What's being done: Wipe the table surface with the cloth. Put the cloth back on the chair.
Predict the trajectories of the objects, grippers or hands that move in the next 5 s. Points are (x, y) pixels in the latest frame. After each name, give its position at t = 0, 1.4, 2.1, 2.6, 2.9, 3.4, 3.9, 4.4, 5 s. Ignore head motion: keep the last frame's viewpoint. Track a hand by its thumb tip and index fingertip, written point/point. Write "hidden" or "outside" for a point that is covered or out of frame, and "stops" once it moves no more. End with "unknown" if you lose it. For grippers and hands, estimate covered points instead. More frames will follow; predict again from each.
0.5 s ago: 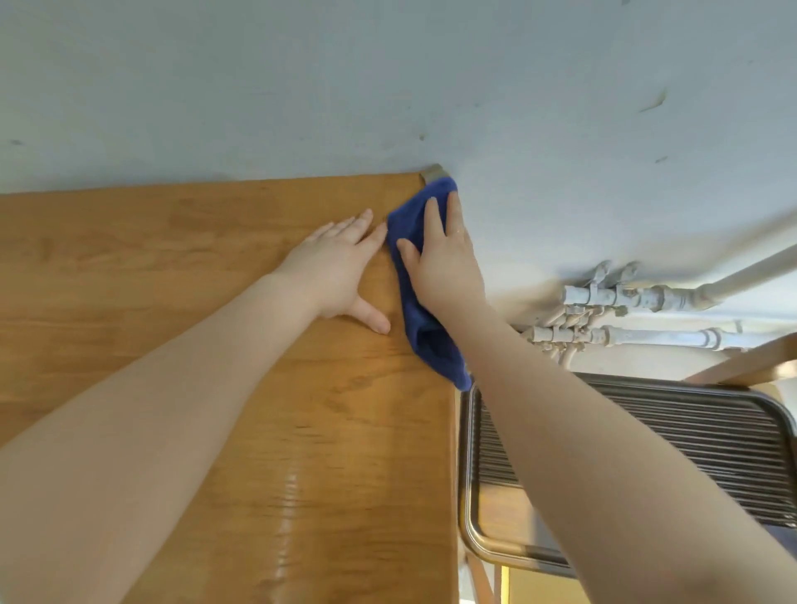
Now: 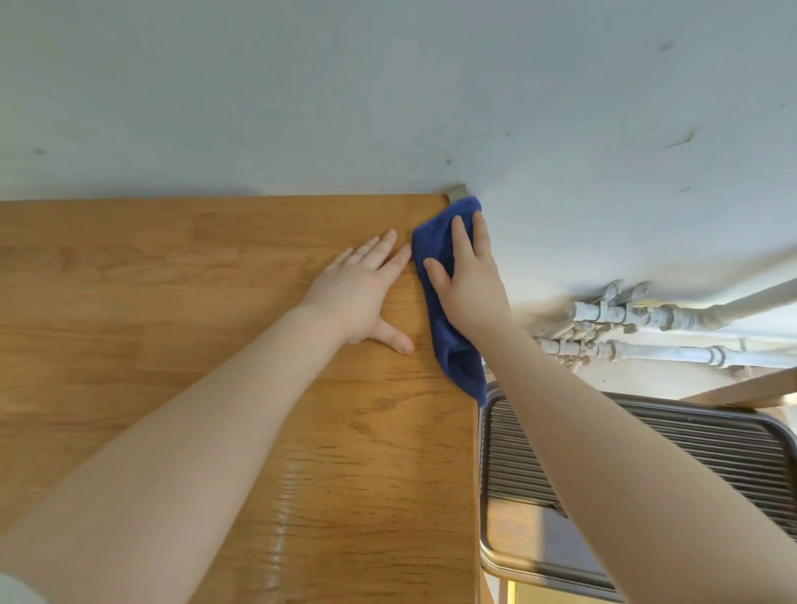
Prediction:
blue cloth: (448, 299) (429, 526) outside outside outside outside outside outside outside
left hand: (416, 349)/(410, 235) (381, 598)/(346, 437) outside/(180, 571) outside outside outside outside outside unknown
right hand: (430, 255)/(458, 211) (394, 549)/(408, 478) outside outside outside outside/(481, 586) outside outside outside

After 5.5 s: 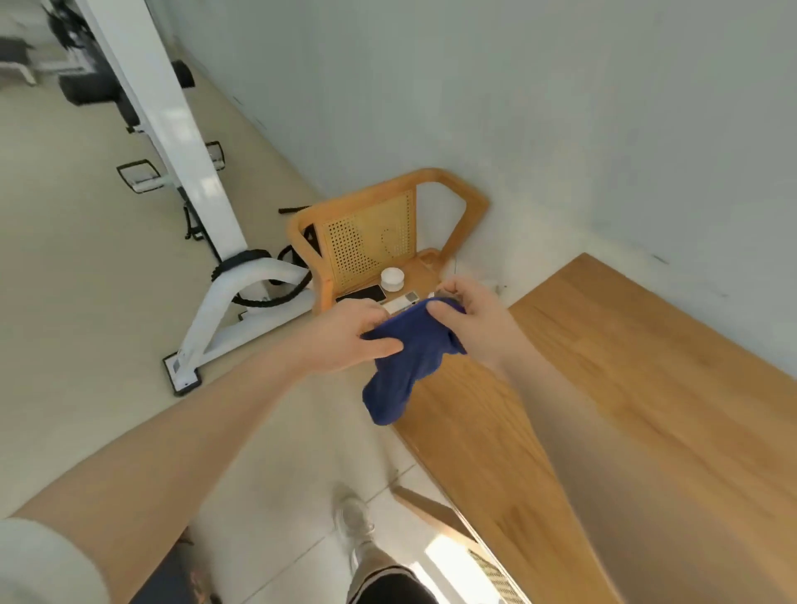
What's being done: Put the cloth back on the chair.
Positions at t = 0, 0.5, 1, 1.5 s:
blue cloth: (408, 354) (384, 210) (354, 186) (352, 192)
left hand: (406, 341)/(387, 341) (348, 224)/(349, 235) (312, 157)/(322, 158) (342, 157)/(346, 161)
right hand: (427, 300)/(432, 301) (413, 176)/(412, 173) (394, 181)/(388, 185) (386, 199)/(385, 205)

